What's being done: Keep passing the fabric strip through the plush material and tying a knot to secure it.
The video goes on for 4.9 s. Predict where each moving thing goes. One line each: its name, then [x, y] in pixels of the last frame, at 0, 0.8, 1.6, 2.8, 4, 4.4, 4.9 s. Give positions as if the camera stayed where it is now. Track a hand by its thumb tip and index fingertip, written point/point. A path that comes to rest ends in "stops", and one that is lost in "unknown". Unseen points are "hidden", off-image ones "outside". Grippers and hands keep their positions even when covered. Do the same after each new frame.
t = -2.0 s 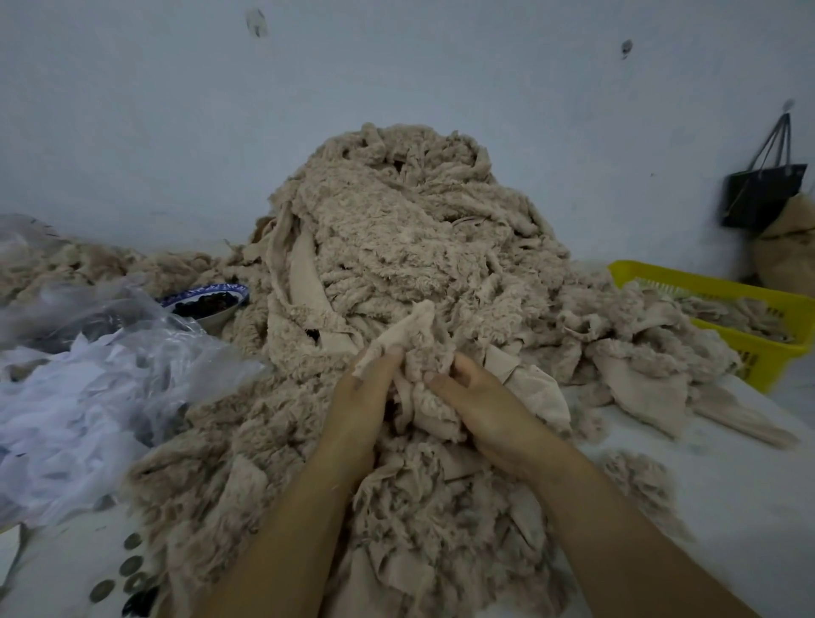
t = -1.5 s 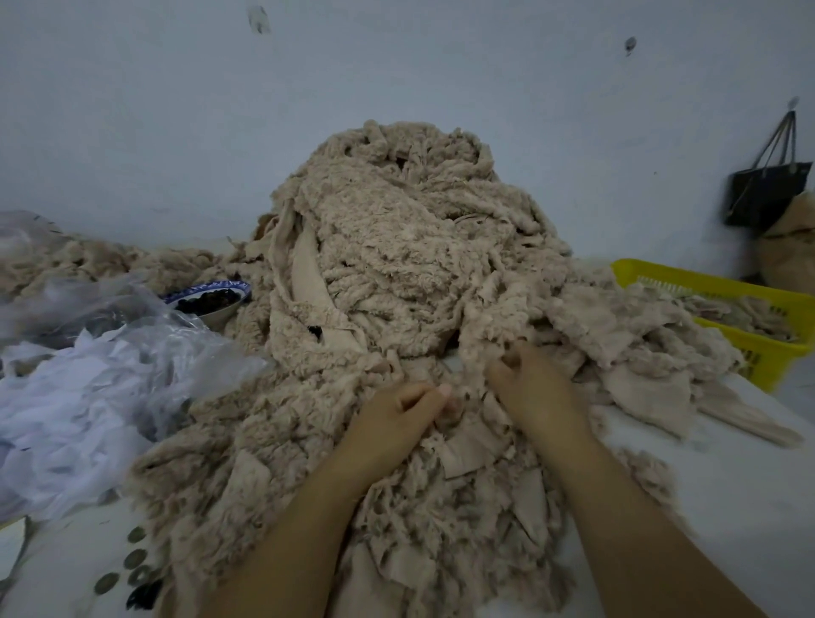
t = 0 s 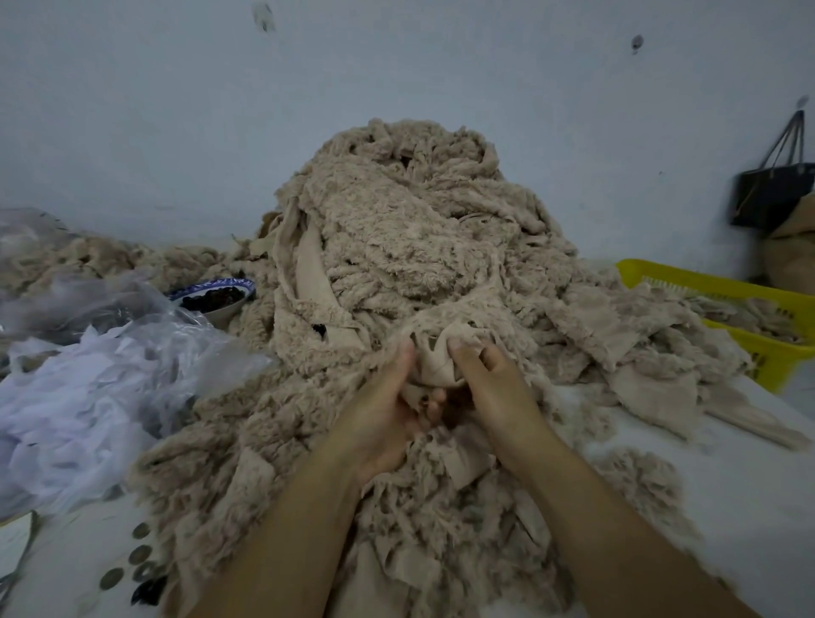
beige plush fabric strip: [443, 357] [411, 355] [441, 355] [434, 347] [428, 359] [411, 355] [427, 365]
left hand: [418, 339]/[454, 361] [311, 331]/[325, 350] [393, 356]/[379, 388] [417, 364]/[420, 381] [407, 336]/[432, 345] [381, 343]/[406, 350] [423, 347]/[437, 348]
right hand: [446, 334]/[437, 365] [492, 347]/[506, 381] [517, 331]/[508, 315] [401, 358]/[408, 342] [460, 311]/[422, 333] [415, 345]/[395, 389] [465, 317]/[418, 341]

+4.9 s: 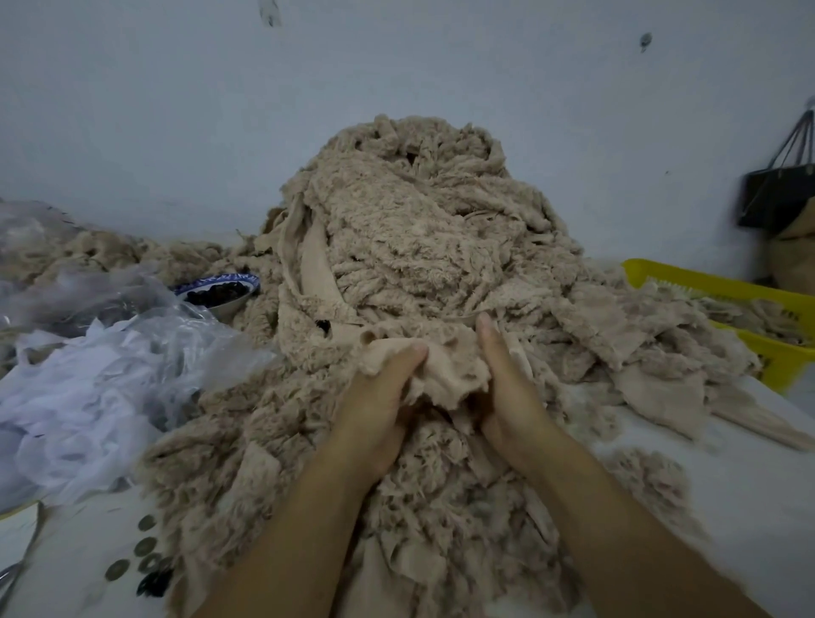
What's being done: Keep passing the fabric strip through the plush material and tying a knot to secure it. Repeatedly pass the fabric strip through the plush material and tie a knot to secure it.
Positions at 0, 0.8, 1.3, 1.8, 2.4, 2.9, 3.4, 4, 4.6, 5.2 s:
beige plush fabric strip: [433, 363] [408, 381] [462, 361] [428, 367] [420, 355] [420, 366] [396, 377] [429, 373] [431, 378] [415, 382]
left hand: [430, 345]/[443, 346] [378, 358]/[398, 362] [438, 358]/[466, 409] [398, 366]/[416, 369] [378, 335]/[420, 323] [406, 350]/[426, 364] [383, 332]/[412, 346] [417, 368]/[427, 381] [408, 353]/[415, 351] [354, 342]/[372, 337]
right hand: [472, 315]/[425, 339] [411, 387]/[429, 396] [473, 356]/[465, 347] [466, 370]/[464, 368] [466, 340]/[478, 322] [437, 348]/[443, 366] [395, 380]/[412, 400] [449, 332]/[439, 353] [459, 330]/[441, 341] [455, 334]/[483, 374]

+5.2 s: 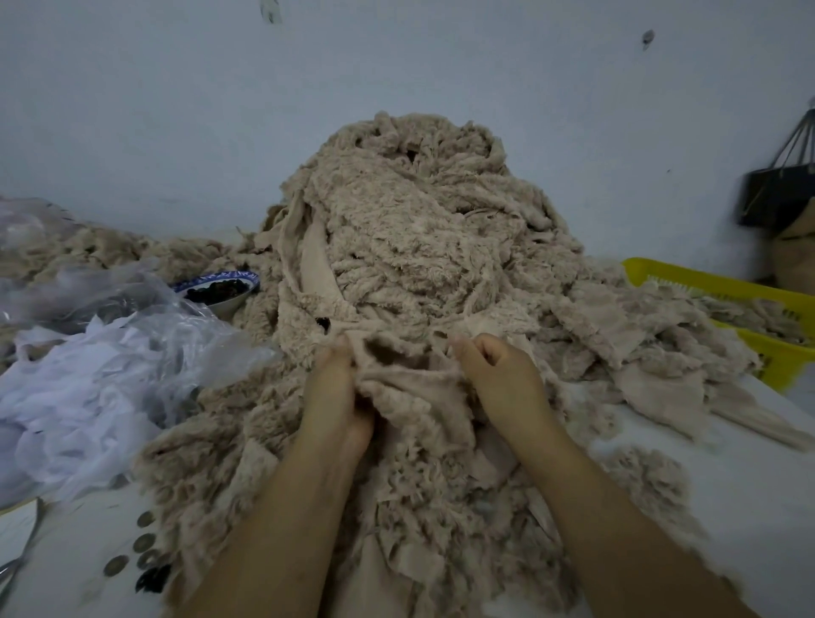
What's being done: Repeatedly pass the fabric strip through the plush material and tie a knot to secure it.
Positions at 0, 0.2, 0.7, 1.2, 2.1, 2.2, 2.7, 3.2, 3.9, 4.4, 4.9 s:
beige plush fabric strip: [414, 380] [399, 375] [416, 355] [435, 363] [417, 380] [420, 378] [449, 373] [410, 336] [438, 362] [421, 356] [434, 353]
left hand: [354, 340]/[371, 334] [308, 348]/[315, 331] [381, 323]/[400, 318] [432, 352]/[430, 344] [389, 320]/[439, 356] [367, 309]/[419, 346] [439, 375]/[439, 385] [343, 340]/[342, 308] [421, 328]/[452, 355] [379, 318]/[403, 333] [456, 383]/[457, 393]
right hand: [455, 332]/[482, 371] [488, 326]/[512, 368] [420, 366]/[440, 390] [459, 333]/[462, 357] [412, 353]/[418, 337] [431, 357]/[439, 356] [468, 332]/[457, 341] [485, 331]/[482, 354] [443, 334]/[422, 335] [471, 310]/[447, 328] [445, 335]/[443, 360]

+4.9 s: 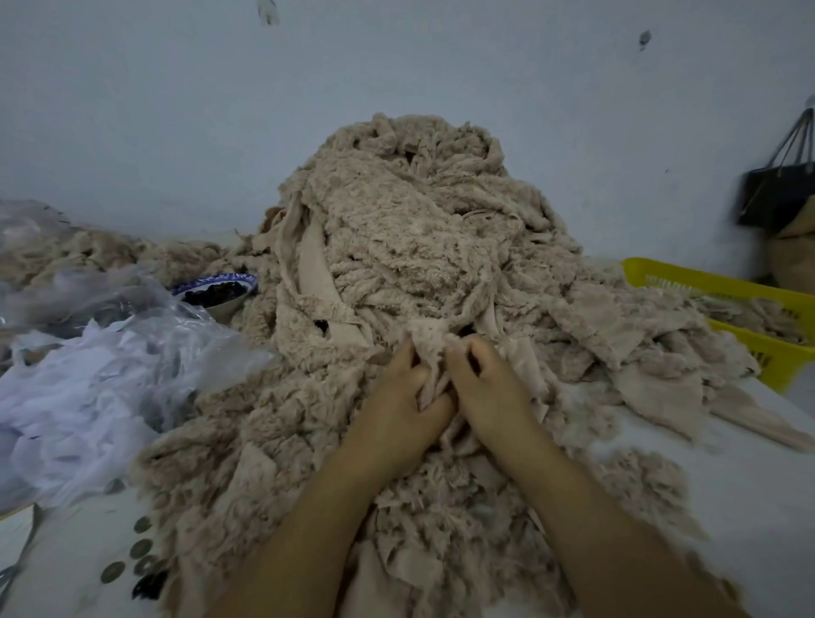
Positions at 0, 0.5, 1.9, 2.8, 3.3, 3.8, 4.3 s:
beige plush fabric strip: [433, 357] [404, 383] [451, 376] [455, 404] [428, 379] [492, 371] hidden
beige plush piece: hidden hidden [355, 385] [582, 266] [675, 362] stops
beige plush piece: hidden hidden hidden hidden [396, 395] [410, 386] [427, 389]
left hand: [455, 387]/[456, 397] [370, 333]/[388, 329] [391, 372]/[419, 388] [411, 337]/[424, 336] [380, 345]/[395, 349] [394, 349]/[426, 351] [379, 333]/[415, 347]
right hand: [444, 339]/[442, 364] [415, 367]/[456, 404] [467, 325]/[454, 342] [575, 285]/[523, 278] [406, 393]/[413, 394] [430, 350]/[400, 367] [481, 342]/[472, 348]

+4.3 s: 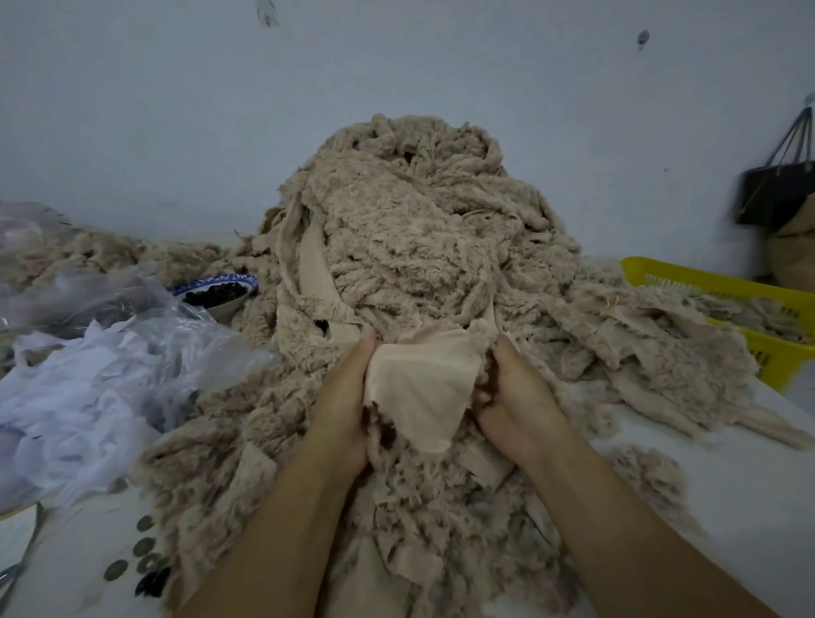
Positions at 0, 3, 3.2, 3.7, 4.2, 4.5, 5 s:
beige plush fabric strip: hidden [407, 358] [404, 350] [518, 368] hidden hidden hidden
beige plush piece: [427, 386] [382, 403] [398, 414] [409, 402] [459, 361] [460, 356] [450, 385]
left hand: [379, 331]/[414, 345] [376, 321]/[393, 339] [391, 335]/[408, 338] [366, 323]/[395, 327] [446, 359]/[438, 348] [401, 346]/[413, 337] [397, 348]/[414, 362]
right hand: [480, 340]/[471, 346] [436, 343]/[413, 367] [408, 361]/[416, 388] [424, 354]/[414, 366] [479, 325]/[470, 327] [500, 324]/[495, 324] [460, 327]/[442, 328]

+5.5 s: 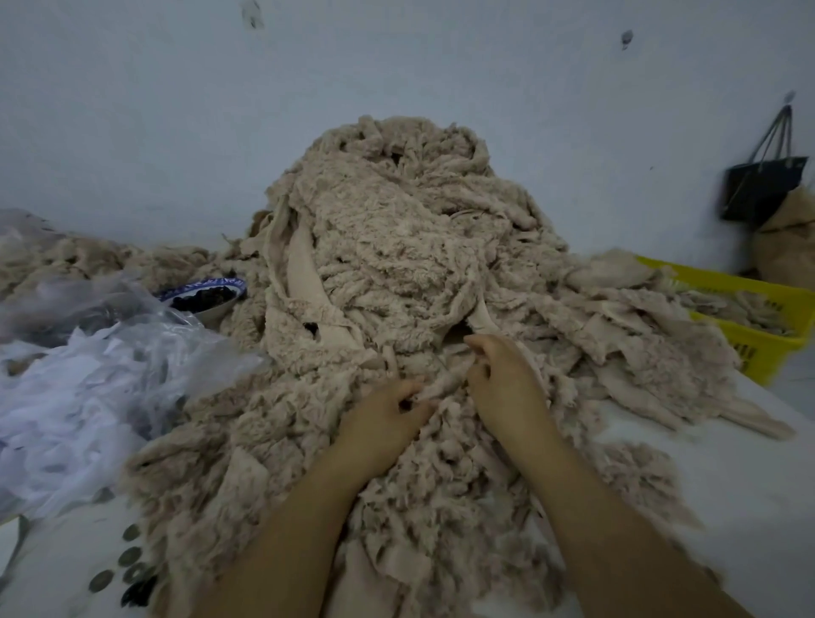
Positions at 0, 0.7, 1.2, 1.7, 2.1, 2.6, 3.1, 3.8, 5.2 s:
beige plush fabric strip: [443, 382] [383, 368] [419, 365] [425, 364] [413, 365] [421, 370] [432, 375] [394, 375] [384, 370]
left hand: [435, 393]/[437, 390] [312, 347]/[352, 341] [431, 350]/[435, 367] [400, 336]/[422, 358] [380, 336]/[410, 339] [403, 374]/[391, 368] [432, 350]/[423, 364] [366, 352]/[381, 351] [322, 324]/[327, 333]
right hand: [474, 360]/[464, 337] [453, 354]/[459, 359] [428, 355]/[439, 368] [460, 369]/[450, 358] [480, 366]/[467, 364] [463, 368]/[457, 354] [441, 374]/[445, 356] [415, 391]/[416, 417] [489, 368]/[481, 367]

